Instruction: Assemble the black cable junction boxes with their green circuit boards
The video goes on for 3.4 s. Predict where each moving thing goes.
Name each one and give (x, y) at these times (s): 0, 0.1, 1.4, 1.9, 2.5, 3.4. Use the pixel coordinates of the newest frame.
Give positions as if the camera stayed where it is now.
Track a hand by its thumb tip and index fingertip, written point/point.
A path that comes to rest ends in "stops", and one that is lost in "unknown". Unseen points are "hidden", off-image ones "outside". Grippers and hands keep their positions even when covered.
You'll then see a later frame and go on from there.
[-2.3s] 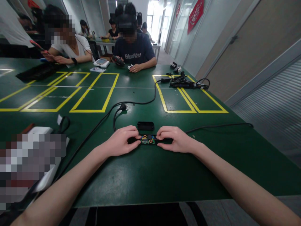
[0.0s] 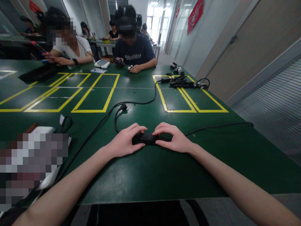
left hand: (143, 144)/(147, 131) (143, 143)/(147, 135) (148, 142)/(143, 140) (150, 146)/(148, 136) (151, 144)/(151, 135) (152, 144)/(148, 136)

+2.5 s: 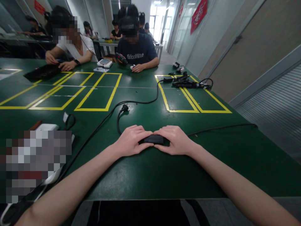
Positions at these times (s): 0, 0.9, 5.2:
black junction box base: (153, 143) (152, 140) (202, 115)
left hand: (153, 144)/(153, 135) (154, 143)/(150, 135) (148, 139)/(152, 138)
right hand: (154, 144)/(153, 138) (156, 143)/(152, 136) (200, 116)/(204, 115)

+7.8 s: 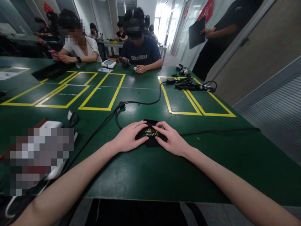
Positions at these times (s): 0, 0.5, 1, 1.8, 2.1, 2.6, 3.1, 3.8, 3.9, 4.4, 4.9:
green circuit board with attached black cable: (151, 133) (152, 132) (151, 132) (154, 140) stops
left hand: (147, 138)/(149, 127) (141, 132)/(141, 131) (141, 132)/(141, 130) (140, 139)/(140, 140) (140, 138)/(140, 139) (141, 138)/(140, 140) (142, 138)/(141, 140) (142, 137)/(144, 138) (143, 137)/(145, 138) (143, 136)/(144, 139) (149, 144)/(149, 130)
right hand: (156, 136)/(149, 128) (160, 133)/(153, 128) (160, 132)/(155, 126) (164, 131)/(169, 140) (162, 132)/(167, 137) (162, 138)/(163, 140) (161, 143)/(163, 139) (163, 138)/(163, 139) (162, 141)/(163, 140) (161, 141)/(163, 141) (160, 132)/(156, 130)

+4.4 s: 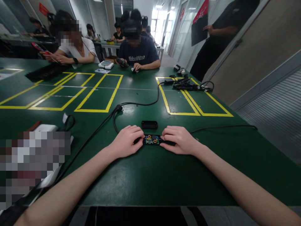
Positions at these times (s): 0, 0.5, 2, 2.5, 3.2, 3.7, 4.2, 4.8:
black junction box lid: (150, 124) (151, 128) (152, 133) (151, 137) (151, 143) (152, 144) (149, 143) (153, 143)
left hand: (142, 139)/(143, 141) (148, 147)/(149, 132) (146, 147)/(153, 124) (147, 147)/(152, 136) (148, 148)/(148, 141) (152, 149)/(147, 144) (153, 152)/(150, 140) (151, 151)/(153, 136)
right hand: (161, 143)/(163, 143) (159, 134)/(155, 132) (160, 134)/(158, 130) (160, 139)/(159, 138) (154, 149)/(149, 139) (153, 149)/(151, 141) (156, 146)/(151, 140) (154, 152)/(153, 144)

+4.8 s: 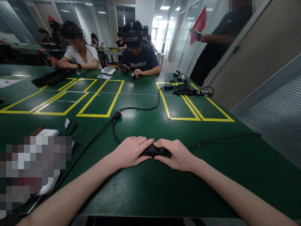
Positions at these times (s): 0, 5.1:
black junction box base: (153, 154) (216, 123)
left hand: (151, 156)/(153, 142) (150, 155)/(154, 150)
right hand: (155, 158)/(153, 149) (219, 123)/(223, 123)

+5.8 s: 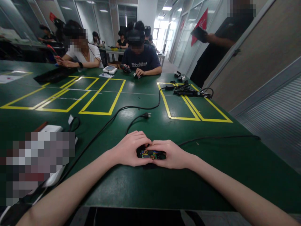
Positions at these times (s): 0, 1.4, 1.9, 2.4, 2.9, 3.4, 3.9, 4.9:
green circuit board with attached black cable: (150, 155) (150, 142) (150, 139) (148, 137) (150, 135) (149, 136) (151, 137) (149, 144)
black junction box base: (150, 163) (152, 150) stops
left hand: (153, 160)/(152, 148) (144, 141)/(147, 137) (143, 139)/(146, 134) (143, 135)/(144, 133) (144, 134)/(145, 126) (140, 135)/(139, 135) (140, 136)/(138, 139) (137, 144)/(134, 146)
right hand: (151, 162)/(144, 156) (153, 146)/(150, 138) (155, 141)/(153, 133) (152, 153)/(150, 146) (160, 135)/(158, 136) (160, 135)/(160, 136) (163, 137)/(162, 138) (161, 144)/(159, 143)

